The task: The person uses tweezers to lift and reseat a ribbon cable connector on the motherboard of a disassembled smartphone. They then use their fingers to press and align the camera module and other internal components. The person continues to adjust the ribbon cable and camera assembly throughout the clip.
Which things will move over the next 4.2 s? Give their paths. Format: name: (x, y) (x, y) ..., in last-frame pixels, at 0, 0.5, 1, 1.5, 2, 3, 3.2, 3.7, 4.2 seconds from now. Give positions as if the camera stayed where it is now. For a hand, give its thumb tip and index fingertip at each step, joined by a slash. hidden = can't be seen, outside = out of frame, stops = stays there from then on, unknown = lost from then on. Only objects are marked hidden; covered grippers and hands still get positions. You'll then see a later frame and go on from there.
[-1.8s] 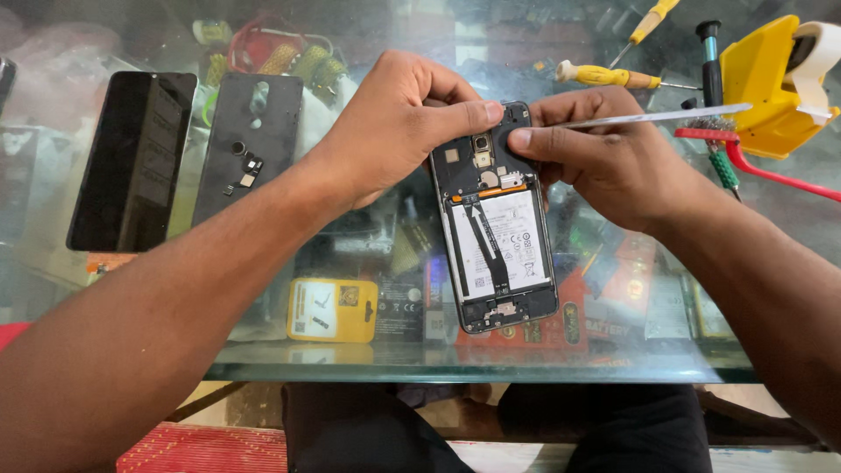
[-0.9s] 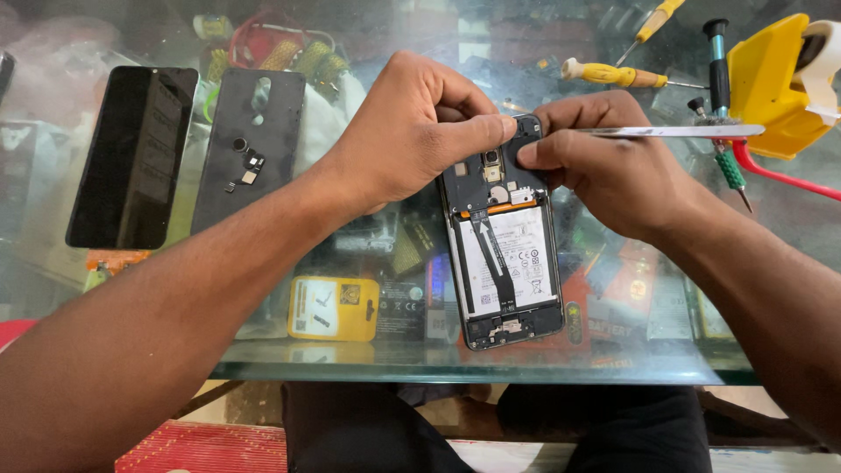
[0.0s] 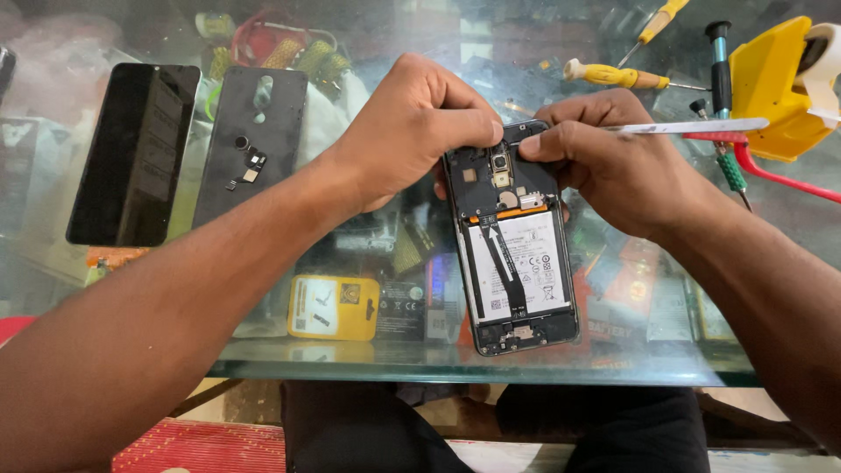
opened smartphone with exposed battery: (511, 238) (521, 213) (523, 196) (516, 187) (520, 181) (544, 208) (537, 219) (535, 238) (513, 242)
metal tweezers: (654, 127) (680, 119) (686, 117) (673, 125) (692, 105) (711, 170) (701, 188) (704, 210) (676, 202)
left hand: (498, 131)/(502, 149) (481, 125)/(500, 125) (495, 135)/(512, 122) (488, 127)/(508, 109) (500, 143)/(513, 111) (529, 154)/(536, 120) (534, 122)/(517, 145) (532, 140)/(514, 169) (532, 136)/(502, 164)
right hand: (532, 142)/(520, 161) (553, 117)/(557, 133) (566, 104)/(560, 121) (544, 148)/(523, 115) (545, 143)/(528, 110) (629, 114)/(592, 115) (619, 125)/(598, 123) (620, 145)/(588, 159) (591, 151)/(556, 156)

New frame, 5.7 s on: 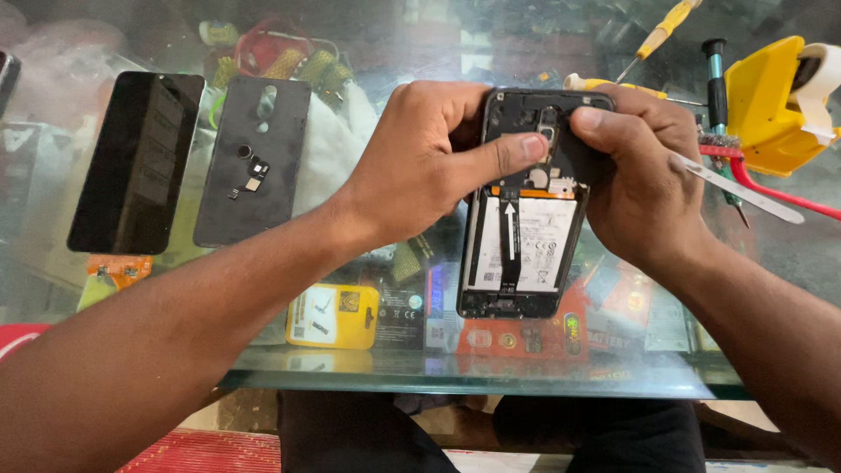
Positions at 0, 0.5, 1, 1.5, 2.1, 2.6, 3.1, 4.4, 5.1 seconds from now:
opened smartphone with exposed battery: (531, 206) (518, 184) (518, 182) (521, 186) (527, 190) (527, 190) (524, 189) (509, 177) (516, 208)
metal tweezers: (696, 169) (689, 149) (695, 150) (718, 143) (726, 145) (721, 144) (715, 139) (681, 154) (667, 153)
left hand: (541, 146)/(523, 155) (526, 113)/(499, 142) (527, 114)/(500, 141) (528, 116)/(498, 144) (535, 124)/(507, 149) (530, 125)/(504, 149) (531, 127)/(496, 145) (508, 122)/(549, 103) (513, 127)/(523, 96)
right hand: (595, 117)/(561, 127) (582, 149)/(538, 115) (589, 142)/(543, 116) (597, 122)/(561, 126) (600, 113)/(567, 121) (616, 109)/(551, 107) (591, 117)/(548, 127) (562, 147)/(531, 119) (546, 157)/(507, 147)

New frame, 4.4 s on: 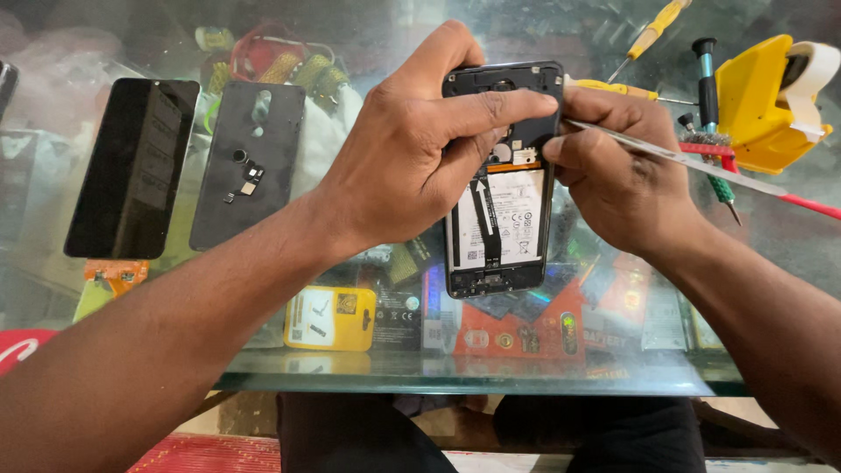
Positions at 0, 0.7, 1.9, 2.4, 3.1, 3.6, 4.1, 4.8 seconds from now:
opened smartphone with exposed battery: (501, 181) (508, 212) (517, 223) (517, 225) (522, 196) (521, 174) (517, 173) (515, 176)
metal tweezers: (670, 156) (657, 156) (676, 156) (656, 174) (673, 158) (676, 148) (679, 148) (684, 136)
left hand: (498, 127)/(538, 109) (503, 132)/(512, 101) (510, 142)/(511, 133) (508, 141)/(512, 132) (492, 125)/(513, 82) (506, 157)/(506, 95) (497, 156)/(507, 93) (478, 152)/(507, 88)
right hand: (553, 151)/(522, 123) (537, 161)/(500, 150) (575, 146)/(511, 148) (547, 184)/(505, 169) (560, 149)/(522, 140) (562, 131)/(530, 114) (563, 129)/(532, 111) (619, 78)/(553, 104)

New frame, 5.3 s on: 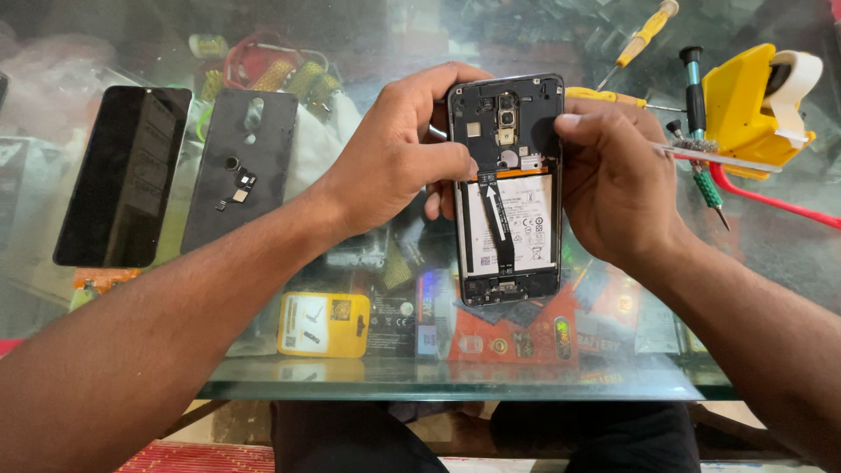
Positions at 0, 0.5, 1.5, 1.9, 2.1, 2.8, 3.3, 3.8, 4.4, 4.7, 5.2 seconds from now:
opened smartphone with exposed battery: (507, 188) (510, 196) (518, 217) (528, 237) (521, 258) (494, 252) (486, 215) (473, 270) (484, 273) stops
metal tweezers: (673, 151) (673, 151) (686, 164) (670, 232) (663, 260) (628, 251) (716, 106) (685, 107) (617, 129) (610, 120) (552, 102)
left hand: (472, 162)/(501, 106) (475, 166)/(510, 107) (483, 187)/(519, 130) (508, 157)/(520, 159) (515, 180)/(513, 191) (498, 175)/(497, 182) (498, 150)/(495, 146) (492, 210)/(488, 178) (481, 212)/(446, 178) (482, 232)/(457, 171) (472, 253)/(466, 176)
right hand: (577, 115)/(538, 118) (571, 111)/(545, 123) (586, 119)/(562, 150) (617, 155)/(594, 172) (616, 177)/(600, 202) (579, 173)/(566, 181) (633, 80)/(622, 64) (600, 104)/(555, 109) (551, 143)/(549, 140) (542, 139)/(558, 118) (533, 111)/(550, 84)

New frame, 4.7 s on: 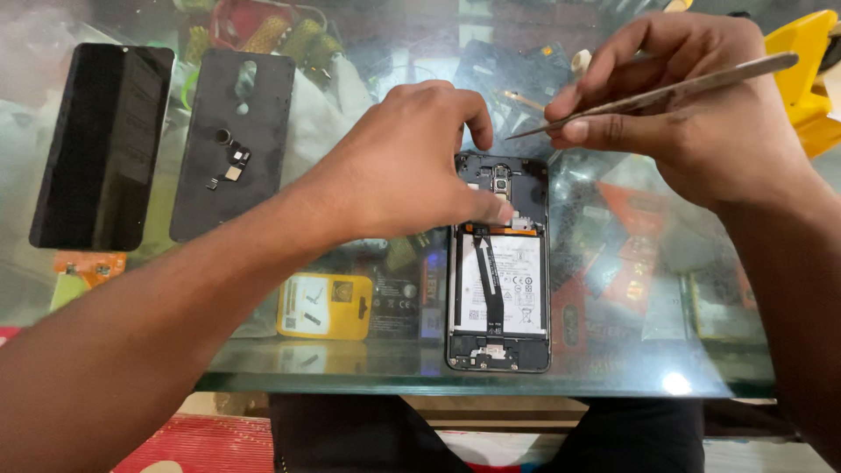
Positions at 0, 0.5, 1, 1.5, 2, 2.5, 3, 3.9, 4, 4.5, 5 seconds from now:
opened smartphone with exposed battery: (499, 260) (501, 261) (500, 262) (497, 269) (496, 271) (491, 274) (493, 270) (489, 277) stops
metal tweezers: (653, 97) (589, 74) (584, 76) (593, 83) (589, 139) (565, 173) (583, 100) (581, 99) (581, 98) (564, 106) (554, 173)
left hand: (499, 219)/(473, 150) (488, 242)/(483, 157) (488, 243)/(480, 159) (489, 238)/(494, 164) (483, 237)/(475, 187) (474, 236)/(452, 197) (477, 239)/(448, 202) (479, 248)/(476, 185) (481, 249)/(478, 186) (479, 244)/(463, 205) (475, 242)/(450, 201)
right hand: (572, 117)/(592, 93) (567, 85)/(588, 53) (560, 93)/(573, 64) (545, 124)/(572, 100) (543, 155)/(546, 150) (536, 178)/(538, 171) (552, 109)/(568, 90) (549, 111)/(562, 99) (546, 114)/(558, 100) (524, 135)/(539, 120) (521, 178)/(516, 175)

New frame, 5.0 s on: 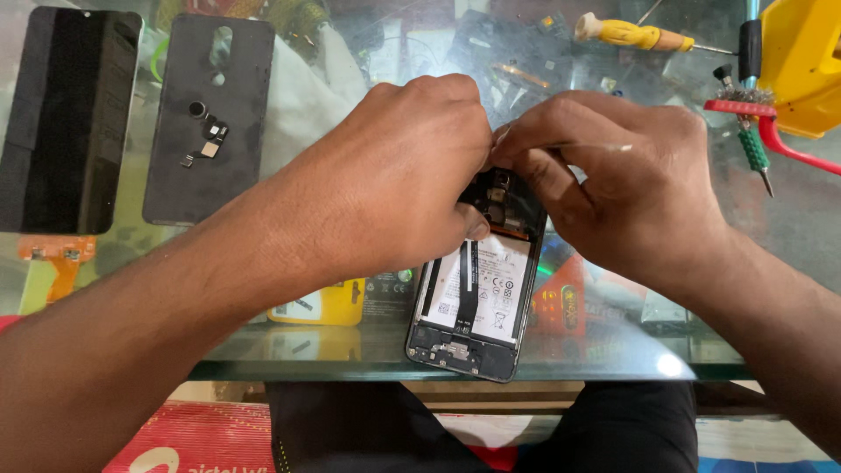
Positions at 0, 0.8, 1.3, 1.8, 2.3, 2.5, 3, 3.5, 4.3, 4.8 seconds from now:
opened smartphone with exposed battery: (480, 261) (480, 256) (483, 256) (483, 259) (480, 261) (483, 257) (489, 256) (501, 235) (507, 228) (512, 248)
metal tweezers: (559, 148) (595, 52) (592, 56) (584, 59) (516, 209) (504, 229) (745, 4) (612, 164) (600, 181) (595, 194)
left hand: (472, 226)/(444, 182) (470, 216)/(445, 174) (472, 223)/(443, 177) (470, 221)/(450, 179) (462, 221)/(436, 181) (468, 225)/(443, 183) (471, 221)/(449, 180) (478, 205)/(445, 130) (475, 236)/(446, 122) (482, 258)/(462, 128)
right hand: (522, 155)/(517, 151) (567, 55)/(577, 44) (558, 68)/(565, 56) (532, 102)/(548, 87) (514, 190)/(497, 175) (522, 198)/(497, 189) (653, 2)/outside (524, 192)/(601, 142) (527, 238)/(580, 141) (537, 251)/(574, 147)

